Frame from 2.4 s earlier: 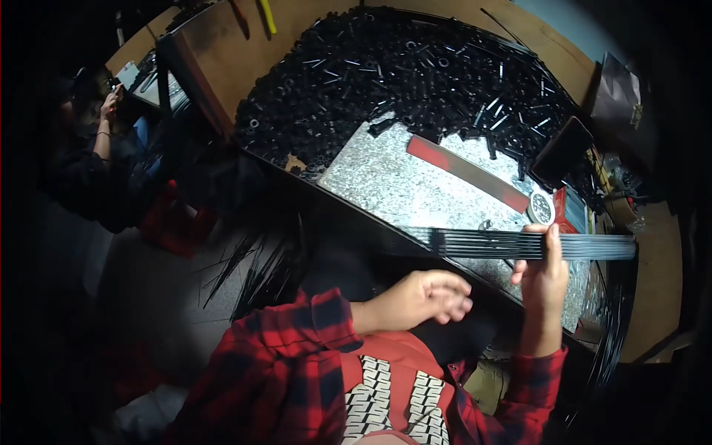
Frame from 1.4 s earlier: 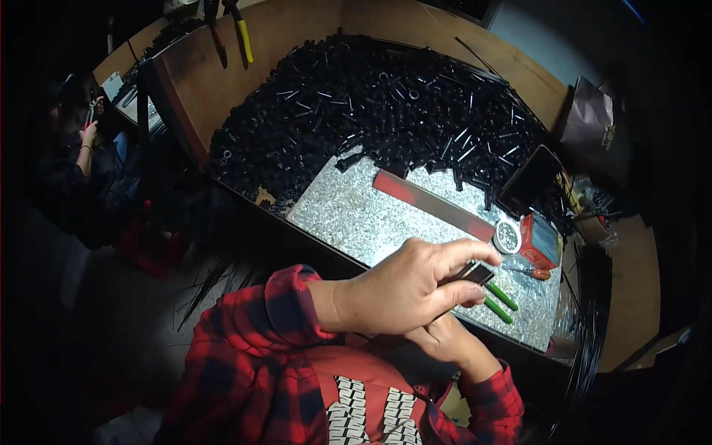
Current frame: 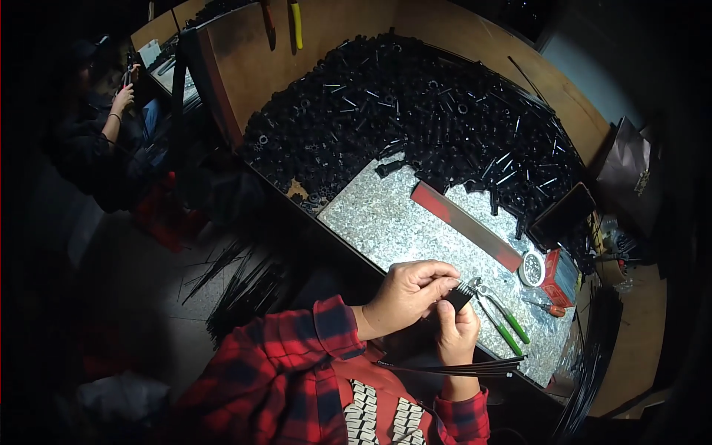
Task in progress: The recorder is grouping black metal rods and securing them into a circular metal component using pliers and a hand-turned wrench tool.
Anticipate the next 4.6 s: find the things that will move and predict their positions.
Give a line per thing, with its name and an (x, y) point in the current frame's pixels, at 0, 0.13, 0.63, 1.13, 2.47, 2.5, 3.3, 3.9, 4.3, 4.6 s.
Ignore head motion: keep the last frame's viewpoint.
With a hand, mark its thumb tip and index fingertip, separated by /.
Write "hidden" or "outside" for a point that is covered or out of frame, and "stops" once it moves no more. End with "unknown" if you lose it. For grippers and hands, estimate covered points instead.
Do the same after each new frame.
bundle of black metal rods: (454, 300) (451, 301) (443, 304) (449, 297) (453, 300) (453, 300) (453, 298) (450, 298) (446, 300) (439, 300)
small black plastic hub with stem: hidden hidden hidden (405, 197) (454, 267) (455, 267) (456, 265) (455, 271) (453, 272) (446, 270)
left hand: (448, 289)/(454, 275) (431, 258)/(435, 244) (322, 179)/(334, 167) (408, 208)/(412, 185) (450, 260)/(463, 248) (451, 261)/(463, 249) (454, 260)/(465, 248) (448, 263)/(460, 262) (444, 286)/(453, 270) (440, 285)/(450, 272)

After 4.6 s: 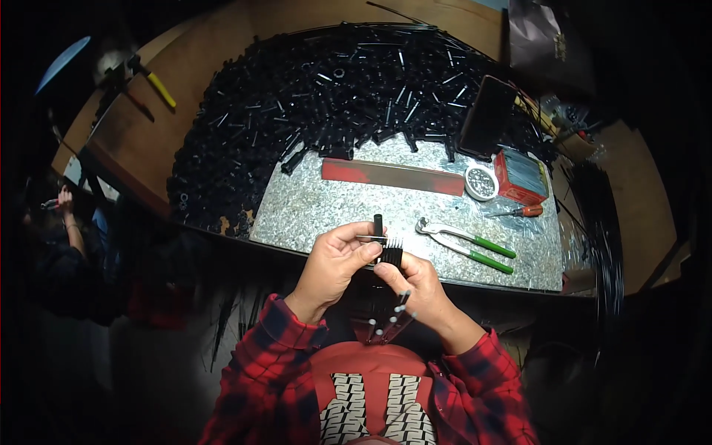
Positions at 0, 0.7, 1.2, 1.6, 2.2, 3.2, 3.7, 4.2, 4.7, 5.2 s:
left hand: (378, 247)/(384, 230) (373, 250)/(379, 229) (364, 248)/(373, 232) (359, 248)/(368, 235) (354, 242)/(377, 238) (353, 242)/(379, 237) (355, 242)/(382, 236) (369, 241)/(398, 241) (366, 238)/(395, 228) (365, 230)/(392, 221)
right hand: (379, 266)/(374, 264) (374, 267)/(368, 265) (371, 268)/(371, 276) (371, 265)/(372, 277) (368, 269)/(363, 273) (375, 265)/(368, 277) (380, 261)/(380, 268) (387, 260)/(388, 277) (438, 195)/(443, 201) (428, 144)/(438, 141)

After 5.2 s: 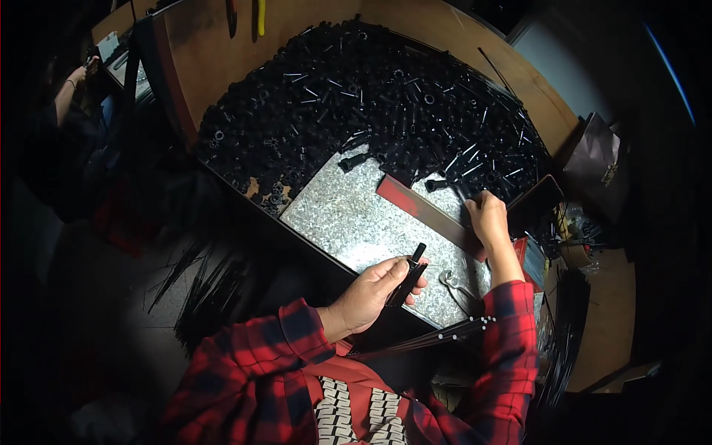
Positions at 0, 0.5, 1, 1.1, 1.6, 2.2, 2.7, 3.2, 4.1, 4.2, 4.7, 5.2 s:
bundle of black metal rods: (403, 289) (412, 296) (417, 299) (418, 297) (414, 298) (398, 300) (391, 302) (383, 300) (385, 309) (386, 309) (383, 306) (400, 292)
small black plastic hub with stem: (416, 257) (428, 268) hidden hidden hidden hidden hidden hidden hidden hidden hidden hidden
black plastic tubular sleeve: (462, 196) (467, 252) (439, 260) (437, 259) (426, 262) (428, 252) (417, 248) (400, 240) (403, 250) (405, 250) (401, 246) (431, 248)
left hand: (406, 263)/(427, 263) (416, 273)/(437, 272) (419, 277)/(436, 287) (419, 277)/(434, 292) (417, 279)/(431, 291) (403, 272)/(424, 275) (395, 269)/(419, 276) (382, 264)/(402, 261) (391, 277)/(411, 269) (393, 278)/(412, 267) (394, 273)/(411, 262) (401, 262)/(414, 256)
right hand: (468, 201)/(476, 203) (485, 246)/(480, 240) (447, 255)/(450, 234) (442, 257)/(446, 234) (432, 256)/(433, 234) (412, 289)/(419, 269) (404, 288)/(417, 271) (389, 288)/(385, 297) (396, 292)/(382, 303) (396, 293)/(382, 303) (395, 287)/(390, 304) (411, 283)/(402, 287)

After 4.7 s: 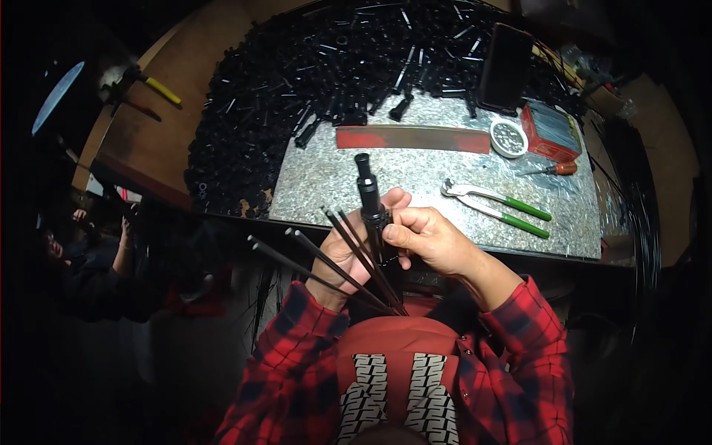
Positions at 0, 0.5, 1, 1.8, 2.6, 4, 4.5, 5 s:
bundle of black metal rods: (380, 254) (390, 232) (342, 200) (448, 255) (438, 257) (308, 246) (289, 226) (270, 231)
black plastic tubular sleeve: (368, 188) (393, 172) (361, 167) hidden hidden (314, 215) (280, 201) (264, 211)
left hand: (369, 217)/(396, 197) (362, 204)/(382, 190) (356, 217)/(347, 202) (422, 309)/(397, 266) (419, 301)/(390, 266) (326, 250)/(327, 225) (315, 227)/(286, 196) (297, 231)/(279, 213)
right hand: (383, 230)/(391, 249) (401, 218)/(398, 226) (373, 225)/(369, 223) (446, 281)/(439, 280) (453, 278)/(443, 274) (337, 260)/(354, 253) (318, 240)/(332, 241) (307, 246)/(315, 245)

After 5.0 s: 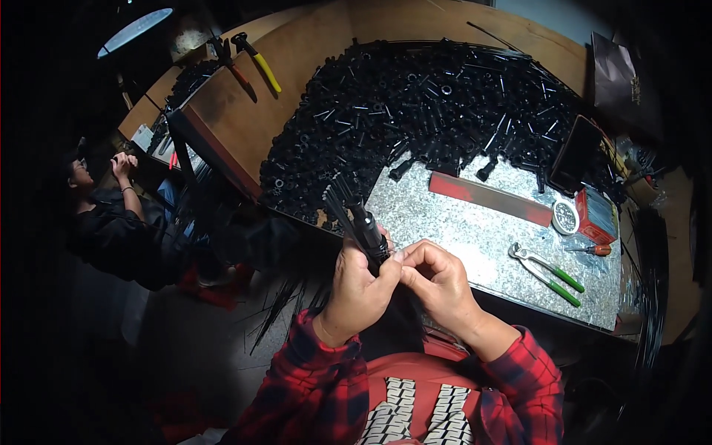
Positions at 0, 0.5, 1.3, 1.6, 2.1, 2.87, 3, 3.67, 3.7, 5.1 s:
bundle of black metal rods: (367, 247) (359, 258) (368, 263) (375, 254) (397, 266) (428, 274) (414, 279) (407, 286) (407, 287) (430, 276)
black plastic tubular sleeve: (366, 227) (361, 247) (371, 259) (376, 250) (397, 266) (430, 265) (414, 274) (410, 282) (409, 283) (437, 270)
green-handled pliers: (546, 273) (546, 273) (546, 273) (546, 273) (540, 270) (608, 284) (577, 273) (499, 281) (499, 282) (477, 335)
left hand: (395, 254)/(385, 234) (399, 268)/(385, 254) (407, 273)/(401, 257) (415, 266)/(411, 259) (443, 272)/(427, 269) (458, 295)/(442, 276) (450, 316)/(434, 272) (444, 324)/(432, 299) (444, 323)/(434, 292) (458, 318)/(450, 292)
right hand: (399, 270)/(405, 271) (394, 279)/(395, 280) (402, 291)/(399, 284) (489, 286)/(495, 266) (547, 293)/(560, 287) (589, 315)/(576, 284) (576, 304)/(556, 288) (522, 285)/(535, 269) (519, 287)/(532, 272) (481, 361)/(486, 352)

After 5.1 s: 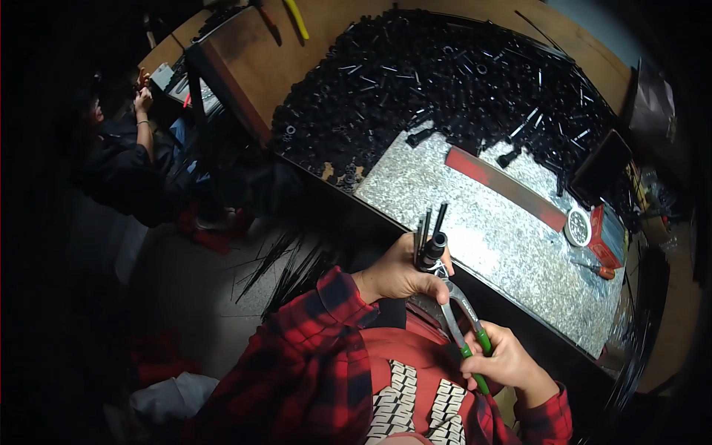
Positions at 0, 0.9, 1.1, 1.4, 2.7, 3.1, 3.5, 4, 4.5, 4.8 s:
bundle of black metal rods: (428, 251) (423, 245) (424, 251) (420, 250) (433, 265) (431, 246) (417, 228) (429, 246) (435, 248) (428, 246)
black plastic tubular sleeve: (436, 246) (429, 238) (428, 246) (425, 244) (439, 262) (435, 244) (419, 225) (433, 243) (440, 243) (433, 241)
green-handled pliers: (464, 325) (471, 295) (476, 305) (474, 297) (488, 304) (479, 302) (554, 274) (518, 280) (510, 285) (496, 289)
left hand: (449, 303)/(446, 273) (449, 289)/(444, 264) (441, 306)/(449, 257) (446, 301)/(448, 250) (451, 315)/(442, 267) (432, 276)/(439, 254) (424, 264)/(432, 251) (455, 299)/(434, 261) (461, 295)/(437, 261) (447, 300)/(433, 259)
right hand: (463, 354)/(470, 346) (479, 326)/(480, 304) (486, 336)/(476, 329) (476, 325)/(490, 321) (509, 314)/(529, 312) (484, 334)/(508, 318) (534, 311)/(549, 307) (539, 287)/(554, 278) (542, 292)/(550, 301) (525, 311)/(538, 315)

